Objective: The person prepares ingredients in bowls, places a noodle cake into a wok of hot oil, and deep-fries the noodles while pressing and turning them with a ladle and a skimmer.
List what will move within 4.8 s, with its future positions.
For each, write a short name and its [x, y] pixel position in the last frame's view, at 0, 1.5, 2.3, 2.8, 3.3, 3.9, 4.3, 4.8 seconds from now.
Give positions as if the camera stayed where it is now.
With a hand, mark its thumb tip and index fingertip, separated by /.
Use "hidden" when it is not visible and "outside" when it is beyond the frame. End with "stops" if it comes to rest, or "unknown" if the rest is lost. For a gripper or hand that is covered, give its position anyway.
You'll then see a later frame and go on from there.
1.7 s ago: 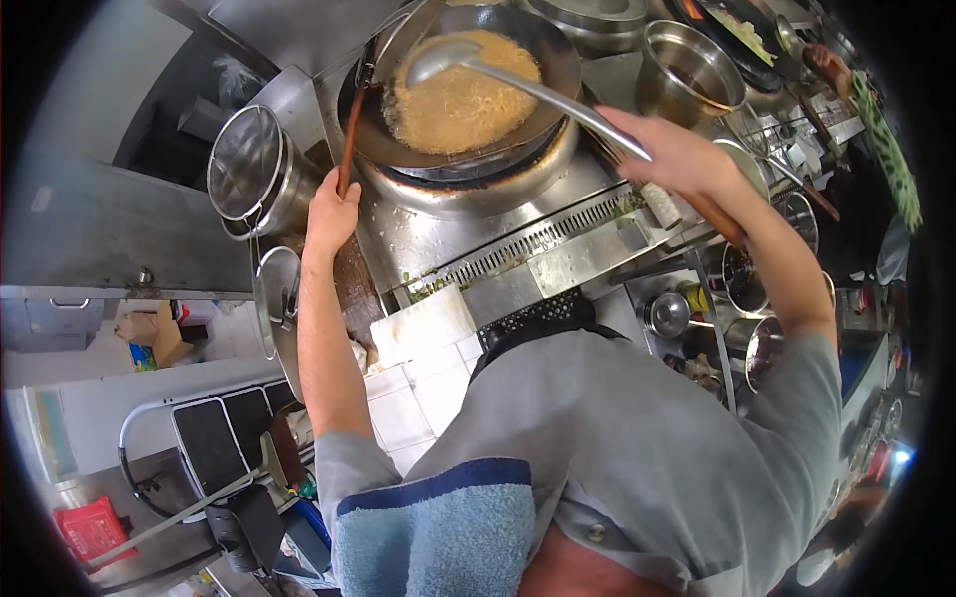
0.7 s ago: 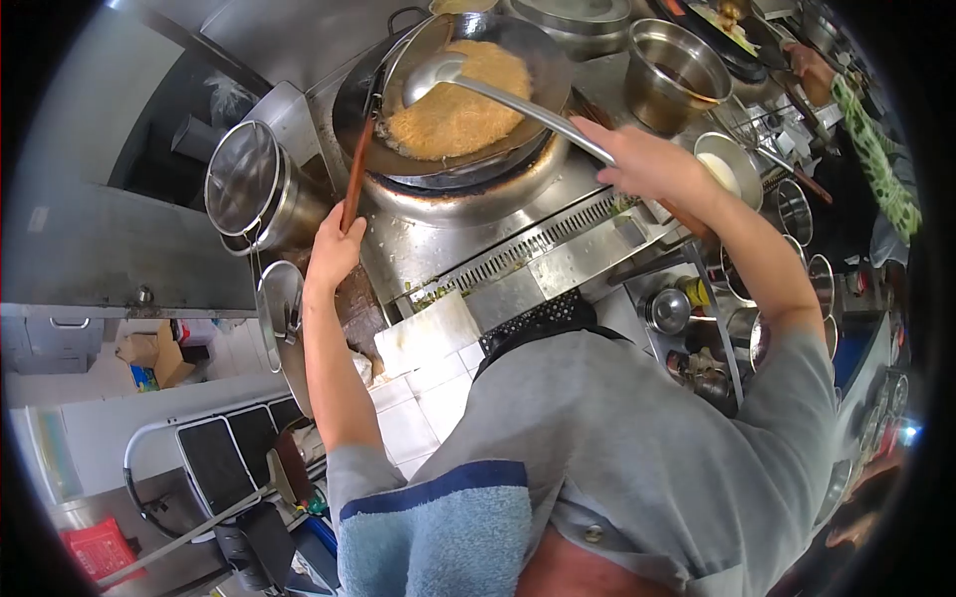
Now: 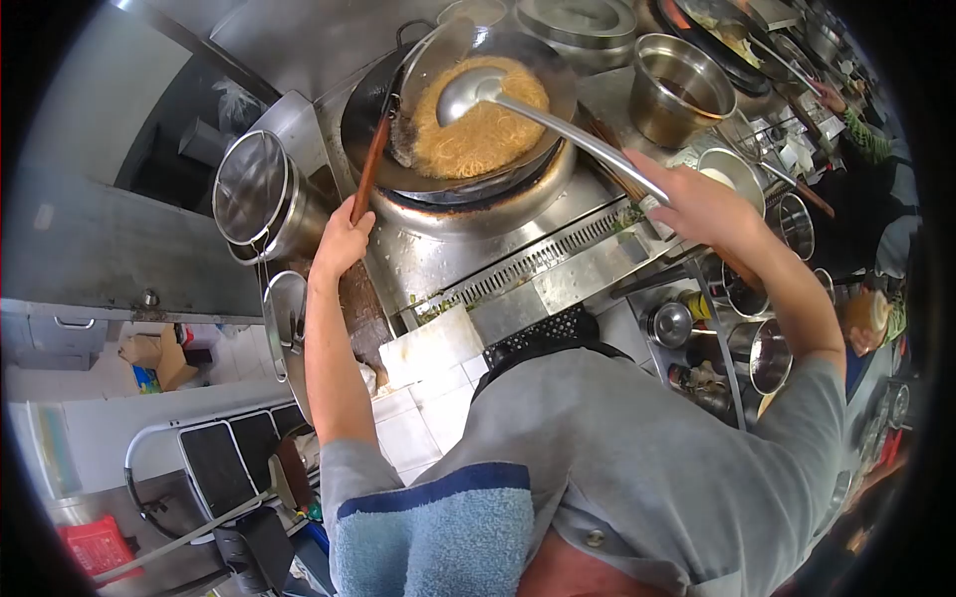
long steel ladle with wooden handle: [575, 136] [549, 147] [608, 135] [586, 145] [622, 152] [563, 155] [624, 161] [621, 163]
mesh skimmer with wooden handle: [388, 110] [394, 132] [410, 121] [410, 134] [411, 116] [391, 137] [411, 111] [397, 132]
round golden noodle cake: [478, 122] [484, 123] [500, 119] [513, 112] [494, 113] [496, 120] [488, 107] [470, 123]
left hand: [371, 219]/[368, 206] [364, 247]/[357, 224] [378, 236]/[371, 216] [394, 260]/[382, 239] [381, 226]/[376, 205] [363, 248]/[357, 227] [373, 221]/[368, 198] [360, 252]/[353, 229]
right hand: [661, 215]/[631, 150] [613, 198]/[581, 148] [685, 210]/[654, 150] [666, 186]/[625, 140] [708, 238]/[679, 171] [646, 210]/[609, 155] [707, 242]/[679, 179] [687, 244]/[665, 179]

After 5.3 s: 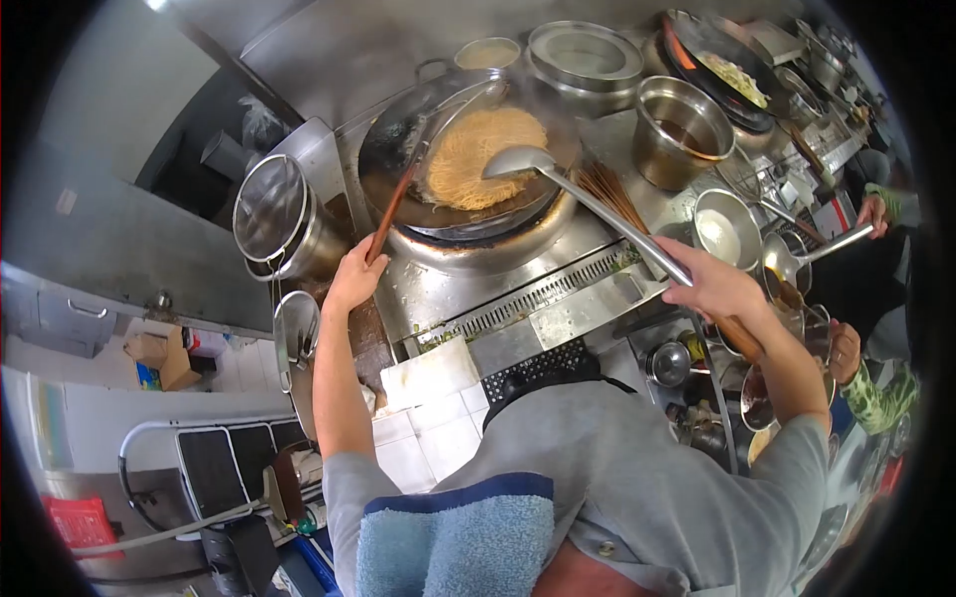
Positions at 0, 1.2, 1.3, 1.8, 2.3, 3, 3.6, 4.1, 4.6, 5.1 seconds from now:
long steel ladle with wooden handle: [615, 222] [565, 193] [579, 195] [607, 214] [578, 178] [614, 229] [609, 222] [613, 235] [608, 229] [602, 237]
left hand: [384, 257]/[378, 234] [375, 261]/[370, 239] [376, 258]/[371, 235] [369, 275]/[366, 252] [396, 262]/[388, 241] [377, 271]/[372, 246] [384, 259]/[378, 235] [390, 254]/[384, 230] [382, 248]/[377, 225] [377, 259]/[372, 236]
right hand: [672, 299]/[657, 240] [586, 248]/[576, 199] [605, 258]/[597, 203] [640, 282]/[635, 230] [590, 232]/[584, 186] [651, 300]/[642, 246] [645, 292]/[636, 236] [653, 309]/[641, 251] [653, 307]/[640, 248] [647, 315]/[630, 254]

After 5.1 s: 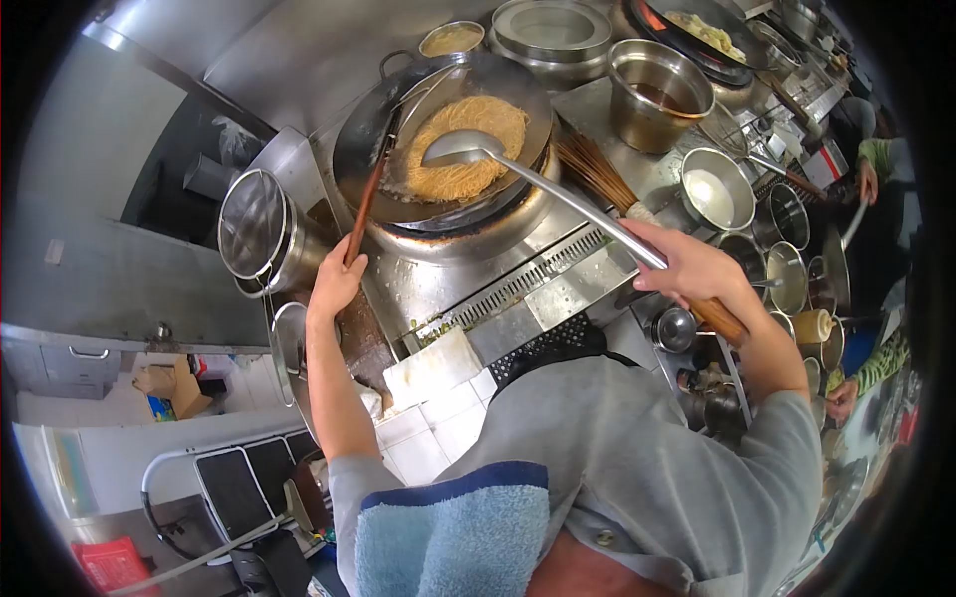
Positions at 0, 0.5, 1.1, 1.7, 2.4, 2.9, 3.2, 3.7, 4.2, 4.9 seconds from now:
long steel ladle with wooden handle: [586, 210] [580, 216] [591, 217] [594, 201] [600, 205] [602, 208] [610, 201] [613, 207] [604, 205] [592, 200]
round golden noodle cake: [466, 148] [458, 150] [467, 148] [462, 148] [467, 138] [475, 139] [482, 133] [488, 134] [475, 140] [467, 148]
right hand: [642, 286]/[617, 225] [636, 292]/[612, 230] [643, 289]/[623, 230] [643, 272]/[626, 213] [653, 277]/[632, 218] [649, 277]/[632, 221] [648, 272]/[636, 213] [650, 274]/[634, 216] [645, 275]/[630, 219] [633, 270]/[618, 213]

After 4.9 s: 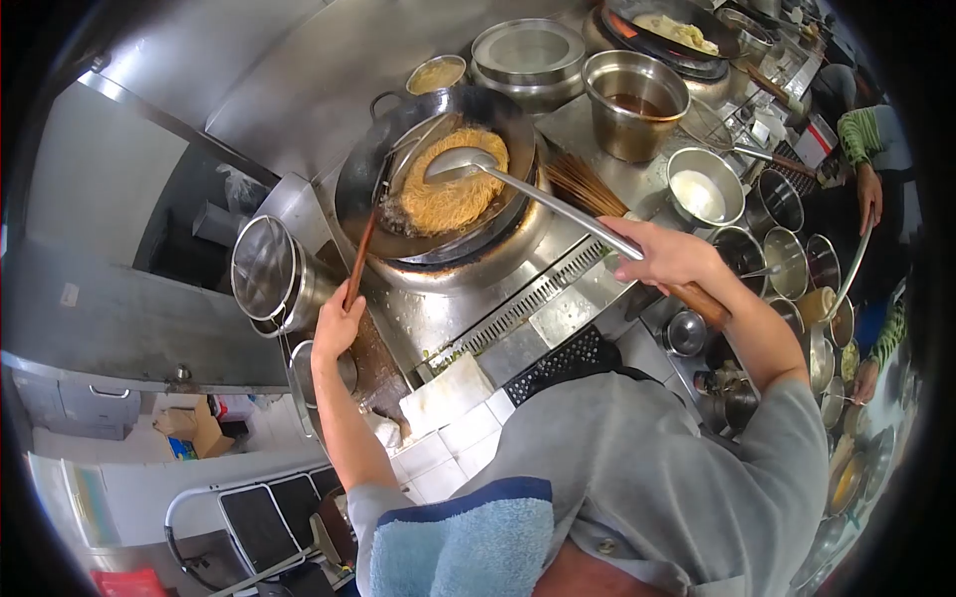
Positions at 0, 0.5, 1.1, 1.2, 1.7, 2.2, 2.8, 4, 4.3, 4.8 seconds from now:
mesh skimmer with wooden handle: [381, 197] [382, 188] [391, 185] [389, 190] [387, 195] [386, 193] [388, 181] [381, 191] [394, 177] [390, 189]
round golden noodle cake: [453, 182] [455, 180] [459, 176] [461, 176] [464, 173] [467, 175] [466, 173] [463, 163] [457, 170] [466, 168]
left hand: [362, 301]/[355, 280] [366, 299]/[358, 280] [374, 294]/[365, 275] [372, 297]/[363, 278] [369, 297]/[363, 275] [370, 300]/[362, 280] [372, 294]/[365, 275] [368, 298]/[359, 278] [378, 289]/[368, 270] [375, 299]/[367, 280]

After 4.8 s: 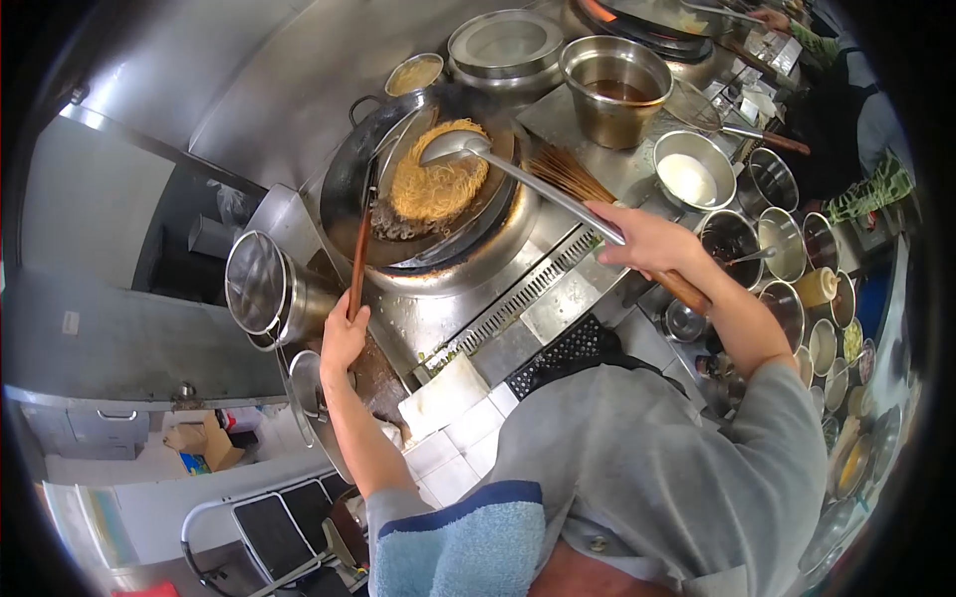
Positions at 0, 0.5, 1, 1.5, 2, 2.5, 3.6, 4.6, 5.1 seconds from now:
long steel ladle with wooden handle: [565, 201] [566, 203] [567, 209] [568, 204] [577, 195] [568, 191] [583, 166] [582, 198] [642, 290]
mesh skimmer with wooden handle: [370, 197] [363, 204] [364, 196] [361, 188] [340, 204] [395, 237] [333, 217] [372, 191] [401, 200]
round golden noodle cake: [439, 173] [440, 176] [436, 172] [435, 173] [438, 178] [437, 169] [382, 166] [432, 183] [432, 183]
left hand: [364, 307]/[355, 290] [360, 310]/[354, 291] [366, 305]/[358, 284] [363, 298]/[354, 277] [350, 310]/[347, 299] [372, 310]/[386, 309] [378, 338]/[374, 338] [398, 291]/[388, 284] [406, 316]/[388, 294]
right hand: [610, 261]/[590, 206] [615, 265]/[594, 208] [621, 270]/[599, 214] [622, 272]/[603, 218] [625, 263]/[609, 208] [610, 266]/[599, 209] [632, 257]/[620, 195] [610, 293]/[612, 228] [656, 396]/[670, 331]

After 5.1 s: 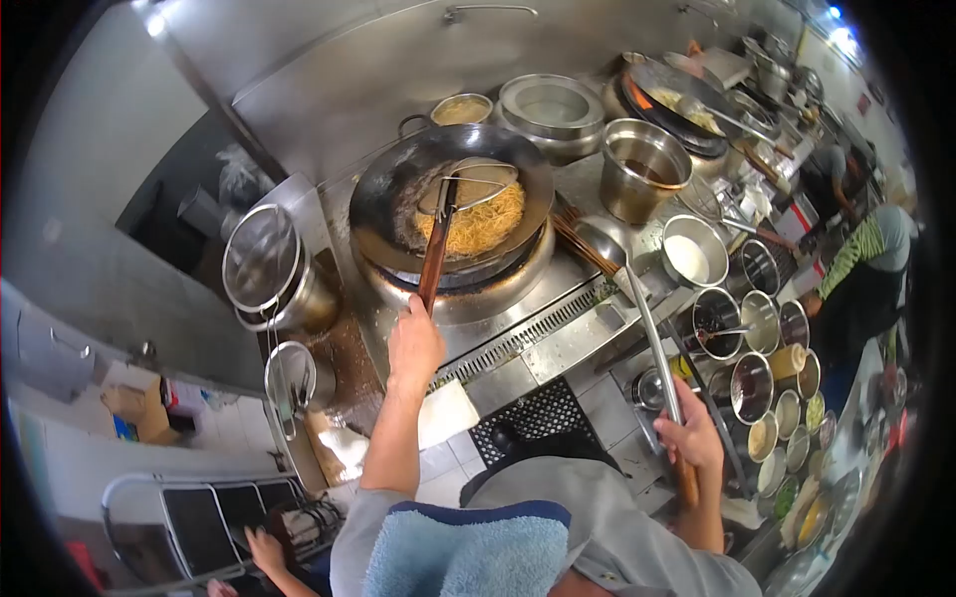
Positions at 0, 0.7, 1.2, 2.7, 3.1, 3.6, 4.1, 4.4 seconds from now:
long steel ladle with wooden handle: [651, 336] [558, 447] [433, 463] [471, 470] stops
mesh skimmer with wooden handle: [444, 216] [437, 234] [437, 234] [437, 234] [438, 231] [374, 226] [404, 228] [415, 186]
left hand: [427, 325]/[414, 300] [500, 515]/[486, 500] [473, 565]/[472, 562] [391, 462]/[394, 465] [426, 362]/[411, 331] [402, 326]/[391, 316] [454, 320]/[447, 318] [455, 276]/[448, 277]
right hand: [656, 427]/[669, 374] [573, 466]/[565, 419] [454, 471]/[445, 458] [658, 504]/[653, 495] [651, 494]/[645, 487] [653, 492]/[650, 484] [658, 475]/[654, 466] [669, 469]/[663, 461]

